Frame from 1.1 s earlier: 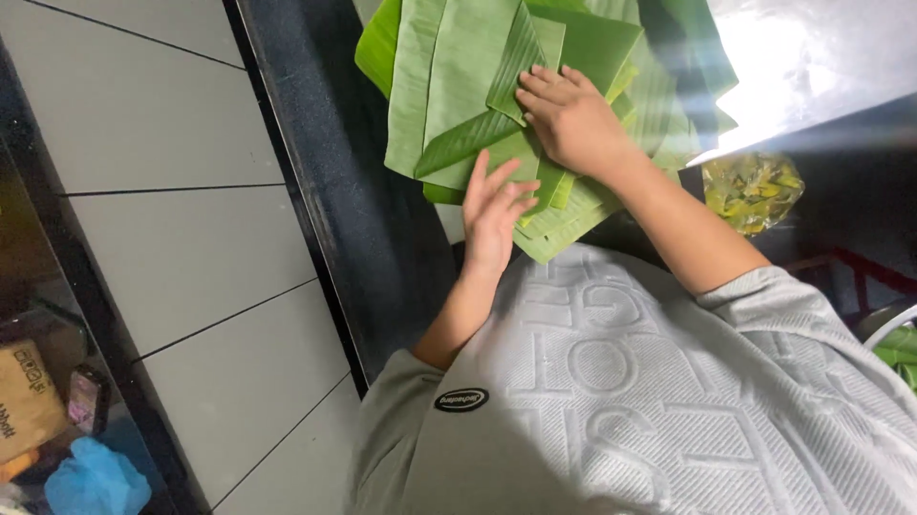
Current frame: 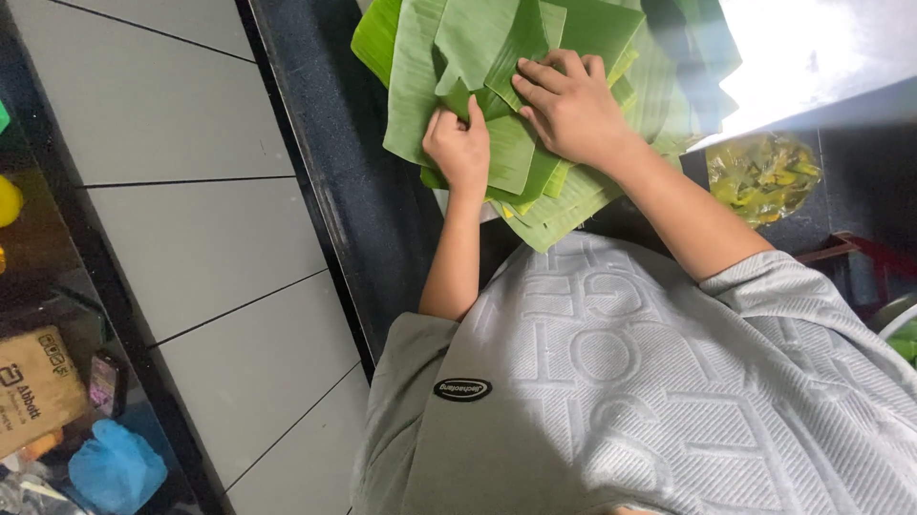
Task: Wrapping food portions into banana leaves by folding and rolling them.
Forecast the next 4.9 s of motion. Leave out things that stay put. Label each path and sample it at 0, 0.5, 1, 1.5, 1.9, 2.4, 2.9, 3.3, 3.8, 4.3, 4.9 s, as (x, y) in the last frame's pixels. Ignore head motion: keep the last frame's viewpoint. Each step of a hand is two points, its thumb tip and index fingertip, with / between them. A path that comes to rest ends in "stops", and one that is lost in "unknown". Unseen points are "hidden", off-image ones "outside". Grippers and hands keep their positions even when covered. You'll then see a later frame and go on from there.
folded banana leaf wrap: (491, 72) (498, 67) (499, 64) (498, 48) (497, 51) (508, 75) (507, 55) (504, 44) (503, 54) (506, 55) (514, 98)
left hand: (470, 99)/(466, 134) (508, 118)/(491, 91) (488, 123)/(504, 97) (466, 64)/(484, 50) (472, 77)/(493, 60) (485, 123)/(504, 126) (475, 72)/(492, 62) (472, 50)/(483, 39) (492, 120)/(512, 63) (503, 100)/(513, 61) (490, 139)/(507, 122)
right hand: (522, 110)/(516, 79) (525, 117)/(536, 100) (524, 109)/(520, 92) (516, 30)/(530, 44) (503, 81)/(498, 56) (540, 118)/(532, 104) (539, 50)/(540, 50) (537, 23)/(540, 18) (530, 100)/(521, 54) (536, 93)/(520, 52) (541, 136)/(532, 108)

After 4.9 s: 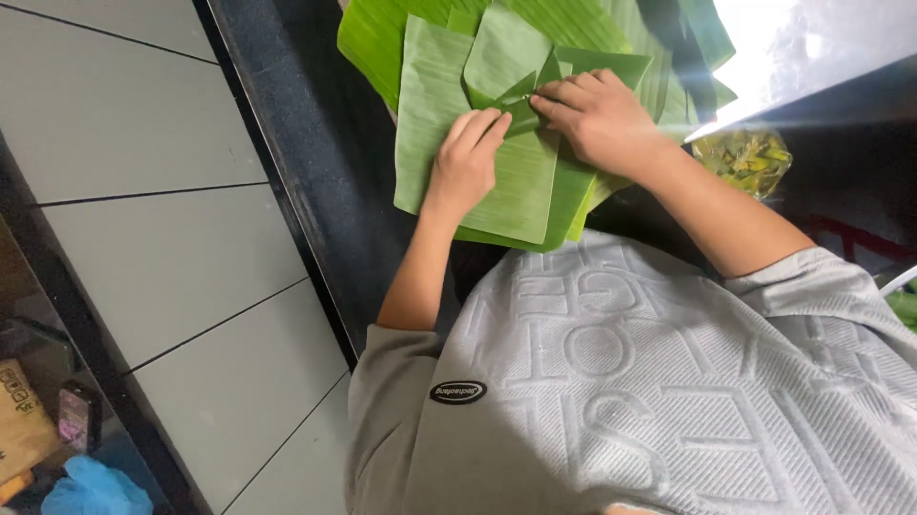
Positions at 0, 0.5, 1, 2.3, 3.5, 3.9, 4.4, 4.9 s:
folded banana leaf wrap: (513, 89) (503, 64) (504, 63) (486, 26) (518, 107) (530, 124) (542, 124) (540, 130)
left hand: (490, 132)/(507, 115) (467, 100)/(493, 59) (496, 112)/(496, 58) (466, 35)/(474, 18) (517, 105)/(513, 72) (536, 141)/(530, 97) (534, 139)/(537, 93) (543, 144)/(534, 81)
right hand: (542, 128)/(532, 99) (523, 79)/(510, 58) (524, 90)/(507, 57) (508, 21)/(497, 4) (530, 130)/(518, 79) (545, 115)/(546, 101) (558, 155)/(556, 118) (568, 157)/(551, 113)

